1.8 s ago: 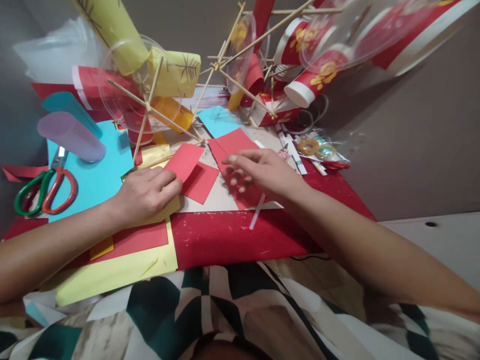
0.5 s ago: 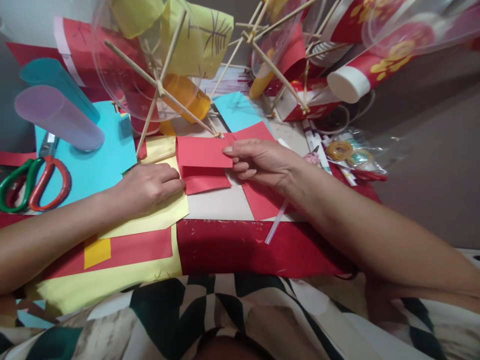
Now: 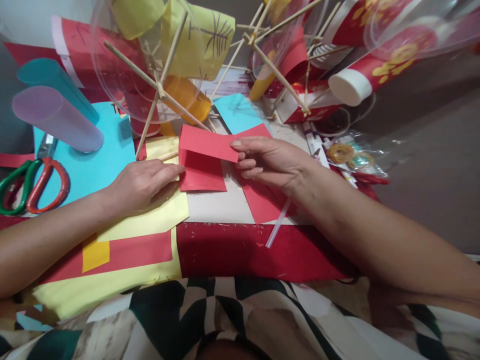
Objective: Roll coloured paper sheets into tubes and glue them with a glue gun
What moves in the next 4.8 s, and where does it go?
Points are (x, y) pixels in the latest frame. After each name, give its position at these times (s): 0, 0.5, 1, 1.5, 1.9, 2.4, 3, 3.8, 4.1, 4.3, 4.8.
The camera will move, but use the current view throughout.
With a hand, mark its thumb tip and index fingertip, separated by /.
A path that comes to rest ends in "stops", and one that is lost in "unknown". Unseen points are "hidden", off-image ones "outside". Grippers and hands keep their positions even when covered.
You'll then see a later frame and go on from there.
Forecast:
small red paper sheet: (205, 156) (205, 157) (209, 162) (217, 167) (223, 177) (227, 180) (229, 184) (229, 187) stops
left hand: (177, 183)/(182, 176) (177, 182)/(182, 180) (180, 185)/(181, 185) (181, 193)/(182, 192) (178, 201)/(186, 199) (182, 203)/(184, 201) (181, 202)/(184, 199) (184, 200)/(188, 200) (186, 199)/(189, 199) (186, 198)/(188, 198) (189, 195)/(187, 199)
right hand: (225, 151)/(241, 148) (225, 158)/(244, 156) (228, 171)/(240, 174) (238, 182)/(249, 187) (246, 190)/(261, 190) (246, 198)/(254, 196) (245, 199)/(250, 195) (243, 205)/(250, 203) stops

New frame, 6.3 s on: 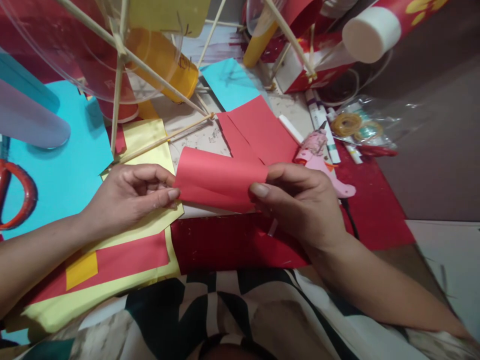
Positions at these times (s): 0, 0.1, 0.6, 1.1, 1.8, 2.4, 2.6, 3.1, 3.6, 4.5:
small red paper sheet: (220, 180) (219, 180) (213, 180) (214, 182) (208, 187) (194, 172) (193, 171) (195, 189) (183, 190) (191, 185)
left hand: (184, 195)/(177, 195) (183, 194)/(177, 194) (181, 194)/(174, 189) (180, 195)/(176, 193) (192, 205)/(193, 203) (189, 191)/(170, 209) (186, 187)/(173, 204) (187, 209)/(192, 206) (184, 202)/(188, 198) (165, 189)/(156, 208)
right hand: (243, 187)/(260, 193) (246, 189)/(259, 189) (234, 206)/(237, 192) (230, 203)/(234, 198) (223, 208)/(226, 201) (261, 155)/(252, 150) (273, 150)/(283, 122) (201, 194)/(237, 118) (186, 194)/(215, 123) (196, 186)/(228, 117)

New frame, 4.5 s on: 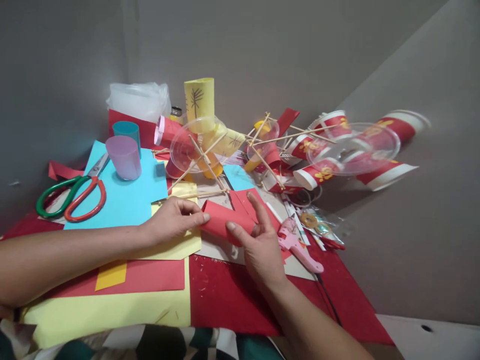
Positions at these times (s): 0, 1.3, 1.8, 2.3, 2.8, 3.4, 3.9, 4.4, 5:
left hand: (212, 217)/(200, 229) (215, 219)/(201, 228) (217, 222)/(208, 228) (216, 219)/(202, 227) (215, 221)/(199, 232) (216, 227)/(214, 223) (214, 225)/(208, 230) (217, 225)/(211, 223) (222, 222)/(211, 211)
right hand: (229, 222)/(248, 192) (228, 224)/(247, 192) (227, 225)/(243, 194) (225, 227)/(239, 196) (223, 229)/(236, 197) (225, 224)/(238, 197) (224, 228)/(238, 197) (239, 222)/(239, 199) (244, 228)/(248, 198)

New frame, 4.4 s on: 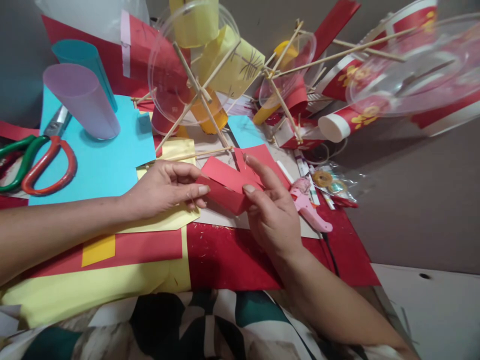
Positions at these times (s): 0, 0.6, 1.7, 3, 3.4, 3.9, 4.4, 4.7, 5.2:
small red paper sheet: (229, 186) (232, 189) (230, 184) (223, 180) (223, 189) (218, 186) (217, 188) stops
left hand: (216, 191)/(208, 190) (222, 188)/(207, 174) (219, 188)/(208, 197) (217, 190)/(213, 189) (216, 203)/(215, 197) (213, 205)/(218, 202) (213, 187)/(219, 200) (214, 190)/(213, 206) (213, 189)/(211, 198)
right hand: (244, 185)/(244, 157) (250, 193)/(259, 153) (226, 199)/(256, 148) (270, 189)/(308, 146) (224, 226)/(223, 175) (208, 226)/(203, 184) (207, 229)/(206, 180) stops

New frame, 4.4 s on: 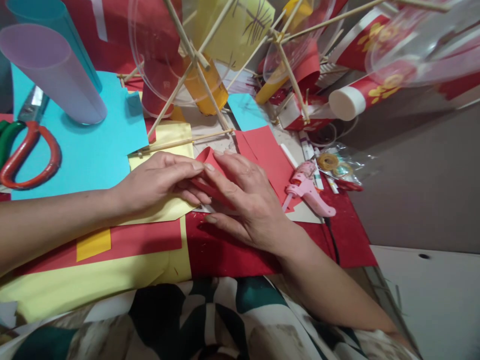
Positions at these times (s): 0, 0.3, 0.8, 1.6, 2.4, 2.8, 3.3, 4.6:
left hand: (211, 173)/(218, 188) (212, 177)/(211, 194) (211, 176)/(208, 186) (215, 175)/(210, 186) (215, 184)/(197, 203) (216, 184)/(185, 209) unknown
right hand: (205, 219)/(202, 166) (204, 221)/(204, 168) (206, 221)/(200, 169) (227, 208)/(229, 200) (217, 204)/(213, 192) (218, 199)/(213, 179) (224, 197)/(232, 160) (235, 179)/(262, 131)

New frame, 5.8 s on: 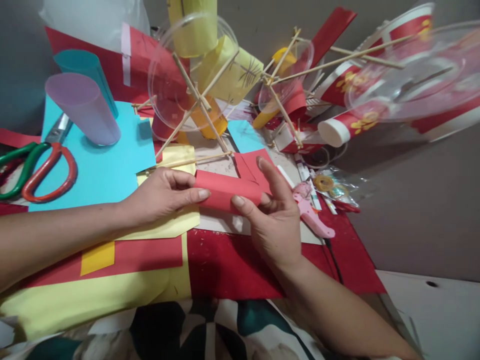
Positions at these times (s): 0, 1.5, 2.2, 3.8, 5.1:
small red paper sheet: (228, 192) (224, 189) (210, 174) (213, 181) (214, 179)
pink hot glue gun: (305, 203) (305, 203) (305, 203) (277, 223) (246, 224)
left hand: (219, 195)/(196, 207) (208, 185)/(199, 203) (205, 190)/(189, 212) (201, 197)/(188, 208) (196, 195)/(189, 206)
right hand: (233, 199)/(260, 159) (236, 200)/(263, 152) (314, 211)/(348, 177) (268, 239)/(260, 199) (240, 233)/(233, 197)

